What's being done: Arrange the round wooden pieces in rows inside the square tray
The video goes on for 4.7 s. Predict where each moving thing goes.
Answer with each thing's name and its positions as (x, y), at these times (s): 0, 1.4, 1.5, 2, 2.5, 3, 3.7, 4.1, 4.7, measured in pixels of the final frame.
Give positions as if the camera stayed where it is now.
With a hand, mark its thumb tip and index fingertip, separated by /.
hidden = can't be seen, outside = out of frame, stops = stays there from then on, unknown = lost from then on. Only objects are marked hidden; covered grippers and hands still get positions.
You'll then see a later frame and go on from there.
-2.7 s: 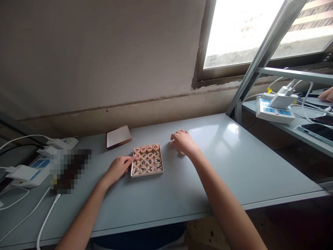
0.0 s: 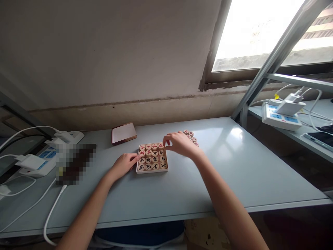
round wooden chess piece: (167, 144) (157, 148) (155, 152) (154, 149) stops
round wooden chess piece: (187, 146) (187, 146) (187, 146) (187, 146) (186, 143) (185, 142) (162, 146) stops
left hand: (142, 156)/(134, 165) (141, 159)/(132, 167) (141, 159)/(132, 167) (141, 160)/(132, 167) (140, 160)/(132, 167) (140, 158)/(131, 167) (143, 150)/(141, 158) stops
right hand: (166, 147)/(166, 147) (157, 154)/(158, 149) (157, 155)/(160, 150) (157, 154)/(162, 152) (167, 148)/(168, 145) (187, 147)/(185, 145) (160, 147)/(162, 145) (160, 148)/(163, 147) (158, 150)/(160, 153)

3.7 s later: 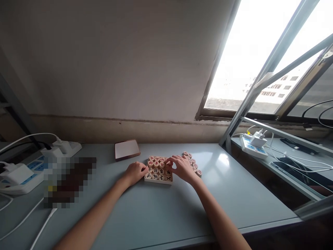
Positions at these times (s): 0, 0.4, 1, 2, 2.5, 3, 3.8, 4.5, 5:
round wooden chess piece: hidden hidden hidden (188, 161) (169, 162) (151, 169) stops
round wooden chess piece: (190, 163) (190, 163) (190, 163) (190, 163) (190, 163) (179, 165) (158, 167) (156, 169) (156, 169)
right hand: (167, 165)/(167, 164) (166, 166)/(168, 166) (165, 169)/(165, 172) (188, 159)/(188, 161) (164, 162)/(164, 160) (171, 162)/(170, 160) (159, 169)/(159, 167) (167, 165)/(166, 159) (189, 163)/(193, 165)

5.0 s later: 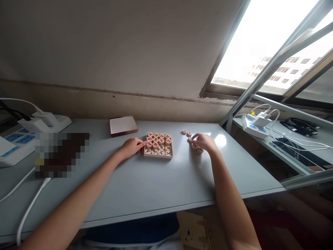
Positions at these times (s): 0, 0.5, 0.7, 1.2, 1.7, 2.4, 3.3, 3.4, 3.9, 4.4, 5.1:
round wooden chess piece: (191, 140) (172, 143) (170, 146) (165, 146) (167, 142) (167, 142) (162, 145) stops
round wooden chess piece: (194, 146) (194, 146) (194, 146) (194, 146) (194, 146) (194, 146) (194, 146) (194, 146) (195, 147) (170, 144) (168, 145)
right hand: (189, 140)/(193, 142) (172, 146)/(171, 145) (169, 151)/(169, 148) (165, 149)/(164, 148) (168, 140)/(167, 139) (167, 143)/(166, 141) (161, 147)/(161, 147) (162, 146)/(162, 145) (195, 149)/(195, 148) (170, 148)/(168, 143) (168, 148)/(167, 143)

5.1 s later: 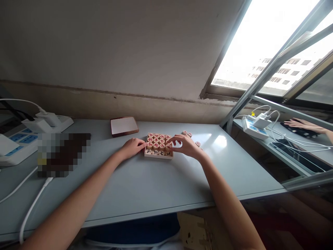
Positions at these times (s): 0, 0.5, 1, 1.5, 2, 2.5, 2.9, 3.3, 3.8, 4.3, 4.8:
round wooden chess piece: (189, 135) (189, 135) (189, 135) (189, 135) (181, 135) (147, 149) stops
round wooden chess piece: (185, 133) (185, 133) (185, 133) (185, 133) (185, 133) (185, 133) (181, 136) (178, 139) (157, 147) (155, 150) (155, 151)
left hand: (149, 143)/(141, 151) (149, 144)/(141, 151) (149, 145)/(140, 151) (149, 147)/(142, 154) (147, 150)/(141, 157) (148, 146)/(139, 154) (150, 148)/(142, 155) stops
right hand: (169, 148)/(168, 144) (168, 148)/(168, 146) (178, 138)/(177, 137) (188, 138)/(190, 130) (179, 134)/(181, 134) (148, 152)/(148, 149) (175, 134)/(176, 129) (178, 137)/(176, 136) (155, 152)/(153, 147) (156, 152)/(155, 150) (172, 138)/(174, 140)

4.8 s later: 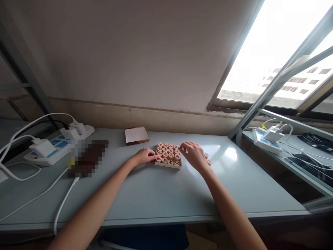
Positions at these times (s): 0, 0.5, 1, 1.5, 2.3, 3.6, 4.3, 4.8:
square printed box lid: (137, 135) (137, 135) (137, 135) (137, 135) (137, 135) (144, 132) (171, 150) (169, 155)
round wooden chess piece: (206, 156) (192, 150) (176, 158) (171, 160) stops
round wooden chess piece: (209, 162) (209, 162) (209, 162) (209, 162) (187, 156) (176, 161) stops
left hand: (159, 157)/(152, 163) (157, 155)/(151, 162) (157, 156)/(151, 162) (157, 156)/(152, 162) (156, 156)/(151, 161) (142, 140)/(145, 141) (159, 143)/(157, 151) (157, 150)/(155, 157)
right hand: (180, 148)/(182, 151) (189, 151)/(191, 151) (172, 163)/(170, 159) (172, 161)/(169, 159) (185, 158)/(186, 157) (178, 153)/(177, 155) (180, 146)/(186, 159) (174, 150)/(181, 162)

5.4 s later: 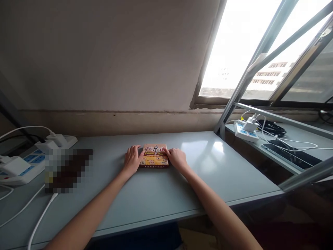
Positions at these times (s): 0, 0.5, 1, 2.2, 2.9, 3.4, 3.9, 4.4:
square printed box lid: (155, 155) (155, 154) (155, 151) (122, 146) stops
round wooden chess piece: (162, 147) (162, 147) (162, 147) (162, 147) (162, 147) (163, 146) (170, 144) hidden
left hand: (142, 151)/(141, 148) (149, 154)/(143, 145) (154, 163)/(143, 139) (140, 151)/(143, 146) (143, 153)/(144, 144) stops
right hand: (164, 148)/(169, 158) (160, 165)/(164, 141) (163, 164)/(164, 137) (165, 146)/(163, 141) (162, 149)/(161, 144) (163, 148)/(161, 145) (171, 142)/(168, 142) (163, 150)/(161, 149)

